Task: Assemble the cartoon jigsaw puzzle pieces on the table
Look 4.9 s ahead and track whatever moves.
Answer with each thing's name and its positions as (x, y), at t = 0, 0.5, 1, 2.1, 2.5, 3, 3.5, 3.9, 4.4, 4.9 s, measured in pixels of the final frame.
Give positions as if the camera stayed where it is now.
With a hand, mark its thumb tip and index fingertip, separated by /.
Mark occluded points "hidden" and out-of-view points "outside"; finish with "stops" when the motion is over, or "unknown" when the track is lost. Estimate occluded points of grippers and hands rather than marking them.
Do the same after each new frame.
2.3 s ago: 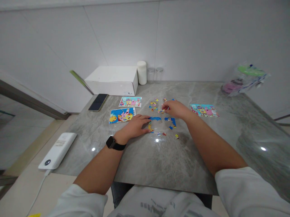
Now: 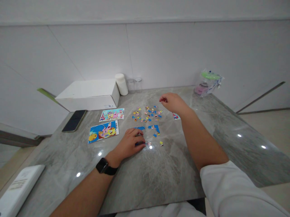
left hand: (145, 145)/(145, 144) (131, 126)/(122, 135) (129, 107)/(130, 105) (139, 115)/(141, 111) (140, 117)/(142, 110) (140, 115)/(141, 110) (139, 115)/(140, 110) (137, 114)/(139, 109) stops
right hand: (163, 102)/(160, 102) (163, 98)/(163, 100) (158, 106)/(156, 106) (145, 115)/(143, 112) (145, 114)/(142, 112) (151, 109)/(148, 108) (148, 110)/(146, 108) (145, 113)/(142, 112) (149, 111)/(145, 107) (150, 111)/(149, 111)

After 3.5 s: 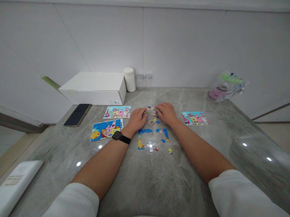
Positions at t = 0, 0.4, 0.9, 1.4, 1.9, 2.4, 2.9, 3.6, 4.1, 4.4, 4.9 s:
left hand: (146, 115)/(148, 110) (145, 114)/(147, 109) (143, 113)/(145, 109) (142, 113)/(145, 109) (143, 113)/(146, 109) (145, 114)/(146, 109) (149, 112)/(148, 114) (146, 111)/(147, 113) (147, 111)/(146, 114) (143, 111)/(145, 112) (149, 118)/(152, 116)
right hand: (156, 111)/(155, 109) (153, 114)/(150, 113) (157, 112)/(154, 108) (159, 112)/(157, 111) (157, 113)/(156, 112) (157, 111)/(156, 111) (152, 113)/(151, 115) (151, 113)/(152, 115) stops

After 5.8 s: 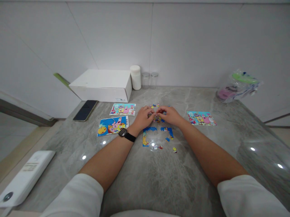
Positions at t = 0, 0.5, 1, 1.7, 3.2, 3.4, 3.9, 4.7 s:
left hand: (155, 114)/(155, 114) (152, 108)/(151, 111) (152, 110)/(153, 112) (153, 111)/(153, 113) (157, 151)/(161, 150) (159, 155)/(164, 153) stops
right hand: (158, 114)/(157, 115) (156, 112)/(157, 114) (157, 110)/(159, 112) (157, 111)/(158, 113) (168, 143)/(166, 141) (166, 145)/(164, 145) (164, 146)/(163, 144) (164, 148)/(162, 146)

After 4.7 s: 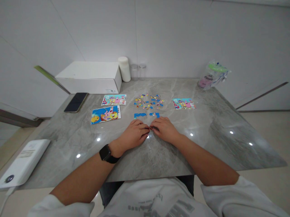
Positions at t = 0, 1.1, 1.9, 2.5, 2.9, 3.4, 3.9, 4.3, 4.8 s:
yellow puzzle piece: (161, 129) (161, 129) (161, 129) (161, 129) (161, 129) (160, 128) (160, 125) (161, 123) (160, 125)
left hand: (149, 135)/(151, 133) (142, 127)/(147, 125) (144, 128)/(144, 126) (145, 127)/(147, 125) (147, 129)/(152, 127) (146, 130)/(152, 128) (146, 130)/(152, 128) (147, 130)/(153, 128) (138, 121)/(142, 117)
right hand: (153, 129)/(150, 128) (152, 128)/(151, 127) (151, 127)/(150, 125) (166, 117)/(163, 117) (163, 131)/(162, 128) (163, 130)/(161, 127) (161, 128)/(161, 126) (161, 126)/(161, 125) (160, 122)/(159, 120)

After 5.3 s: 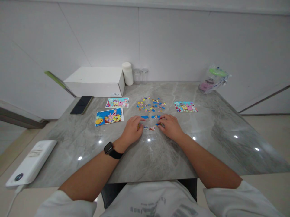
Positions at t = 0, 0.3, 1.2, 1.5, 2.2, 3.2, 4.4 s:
blue puzzle piece: (158, 124) (158, 125) (158, 127) (158, 128) (158, 128) (144, 129) (143, 129)
left hand: (142, 125)/(146, 121) (142, 125)/(146, 122) (143, 126)/(147, 124) (136, 125)/(144, 121) (135, 125)/(143, 122) (137, 126)/(139, 122) (140, 130)/(143, 129)
right hand: (159, 126)/(157, 124) (159, 127)/(157, 124) (158, 131)/(157, 128) (158, 131)/(157, 128) (159, 128)/(157, 128) (146, 127)/(143, 128) (147, 128)/(146, 126)

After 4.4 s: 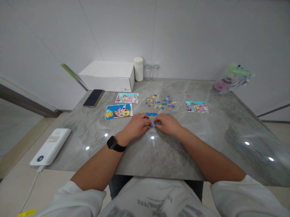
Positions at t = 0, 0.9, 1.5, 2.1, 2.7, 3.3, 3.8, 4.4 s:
blue and white puzzle piece: (157, 125) (157, 125) (157, 125) (158, 123) (168, 116) (170, 123) (168, 126) (168, 126)
left hand: (149, 126)/(152, 125) (151, 127)/(152, 125) (150, 125)/(151, 124) (145, 118)/(148, 117) (150, 123)/(153, 122) (161, 137)/(167, 134) (161, 141)/(166, 136) (161, 140)/(167, 136)
right hand: (156, 125)/(154, 123) (162, 126)/(162, 124) (164, 122)/(162, 122) (158, 124)/(157, 123) (168, 117)/(167, 117) (171, 124)/(168, 123) (167, 127)/(166, 126) (167, 126)/(166, 126)

